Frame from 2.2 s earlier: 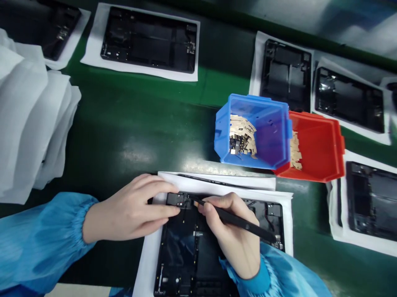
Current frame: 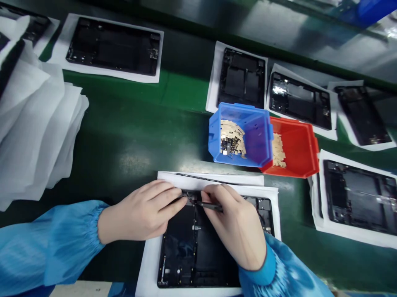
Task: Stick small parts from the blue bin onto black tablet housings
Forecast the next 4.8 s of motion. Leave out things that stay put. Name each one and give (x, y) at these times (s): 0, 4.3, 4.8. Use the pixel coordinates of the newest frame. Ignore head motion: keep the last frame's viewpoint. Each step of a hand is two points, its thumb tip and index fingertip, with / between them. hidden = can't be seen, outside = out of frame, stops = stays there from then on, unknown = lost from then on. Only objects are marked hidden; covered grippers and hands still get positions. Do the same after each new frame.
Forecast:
black tweezers: (212, 206) outside hidden
black tablet housing on white sheet: hidden (253, 202) (220, 223)
left hand: (167, 210)/(186, 200) (235, 289)/(229, 227) unknown
right hand: (209, 195)/(206, 198) outside/(363, 268) unknown

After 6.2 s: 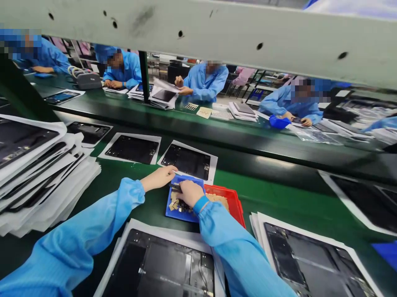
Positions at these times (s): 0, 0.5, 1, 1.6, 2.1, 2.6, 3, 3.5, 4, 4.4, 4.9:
black tweezers: (177, 188) (189, 182) (194, 188) (205, 191) (223, 212) (234, 222) (228, 213) (233, 223) (234, 231) (283, 256) (257, 296)
small black adhesive part: hidden (182, 183) (184, 190) (189, 189) (208, 205) (217, 213) (210, 210) (216, 217) (222, 222) (253, 237) outside
left hand: (174, 174)/(177, 171) (177, 183)/(181, 182) (181, 189)/(184, 187) (186, 191)/(188, 193) (206, 205)/(207, 209) (218, 213)/(218, 215) (211, 214)/(208, 213) (211, 213)/(210, 212) (223, 220)/(221, 218) (214, 199)/(213, 203) (229, 294)/(215, 296)
right hand: (177, 193)/(179, 189) (186, 189)/(182, 184) (185, 194)/(187, 195) (190, 189)/(190, 191) (210, 204)/(205, 204) (222, 212)/(217, 213) (229, 214)/(225, 212) (220, 223)/(217, 219) (226, 228)/(221, 219) (262, 241)/(264, 230) (218, 292)/(235, 241)

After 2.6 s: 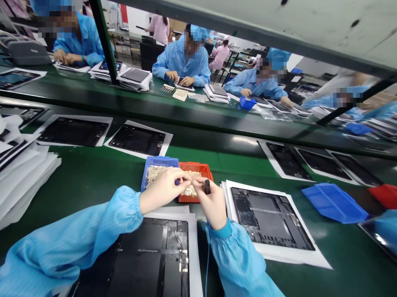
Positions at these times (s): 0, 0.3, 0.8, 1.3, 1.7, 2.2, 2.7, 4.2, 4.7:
black tweezers: (207, 186) (203, 181) (206, 189) (207, 194) (243, 205) (218, 236) (209, 254) (150, 206) (140, 216)
small black adhesive part: (192, 181) (185, 180) (190, 186) (195, 189) (220, 195) (195, 241) (159, 216) (129, 204) (121, 219)
left hand: (192, 181)/(193, 183) (187, 184)/(185, 184) (187, 183)/(187, 183) (197, 187)/(196, 186) (191, 171)/(190, 176) (195, 240)/(185, 245) (145, 209)/(142, 221) (124, 213)/(124, 215) (101, 219)/(103, 221)
right hand: (196, 180)/(192, 182) (203, 182)/(200, 181) (194, 190)/(192, 188) (200, 194)/(196, 187) (228, 197)/(230, 188) (187, 241)/(203, 198) (189, 240)/(190, 226) (140, 201)/(138, 200) (128, 211)/(127, 217)

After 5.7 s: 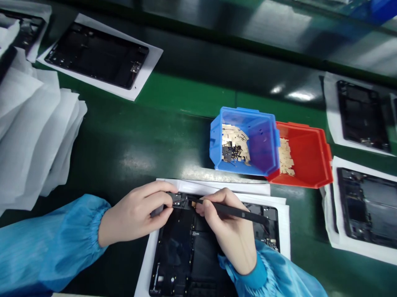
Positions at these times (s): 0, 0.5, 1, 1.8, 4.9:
black tweezers: (233, 211) (232, 210) (230, 214) (242, 215) hidden
left hand: (167, 204)/(170, 208) (166, 205)/(170, 208) (175, 215)/(183, 199) (172, 211)/(193, 198) (251, 153)/(248, 152)
right hand: (203, 199)/(204, 205) (202, 198)/(204, 204) (201, 200)/(203, 205) (220, 201)/(219, 205) unknown

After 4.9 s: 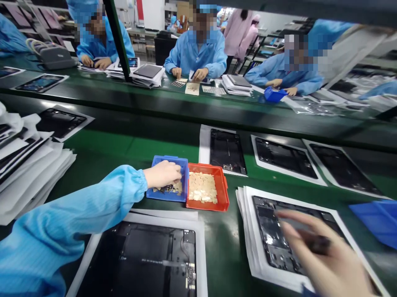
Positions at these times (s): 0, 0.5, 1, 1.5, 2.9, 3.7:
black tweezers: hidden (202, 187) (197, 175) (220, 180) (234, 212) (229, 245)
small black adhesive part: hidden hidden (179, 170) (191, 182) (209, 213) (184, 201)
left hand: (176, 181)/(176, 181) (177, 173)/(176, 176) (175, 172)/(181, 166) (189, 178)/(194, 172) (208, 196)/(206, 204) (178, 200)/(172, 208)

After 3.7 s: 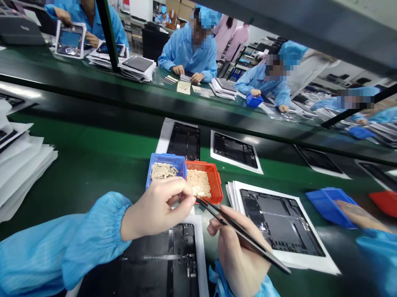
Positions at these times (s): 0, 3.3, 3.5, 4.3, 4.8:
black tweezers: (242, 233) outside (160, 243) (149, 228) (150, 226)
small black adhesive part: (196, 198) outside (127, 242) (126, 233) (126, 233)
left hand: (190, 197)/(187, 205) outside (121, 233)/(121, 231) (108, 233)/(107, 239) (108, 235)/(108, 242)
right hand: (226, 222)/(224, 208) outside (151, 233)/(148, 228) (134, 223)/(135, 230) (133, 222)/(136, 227)

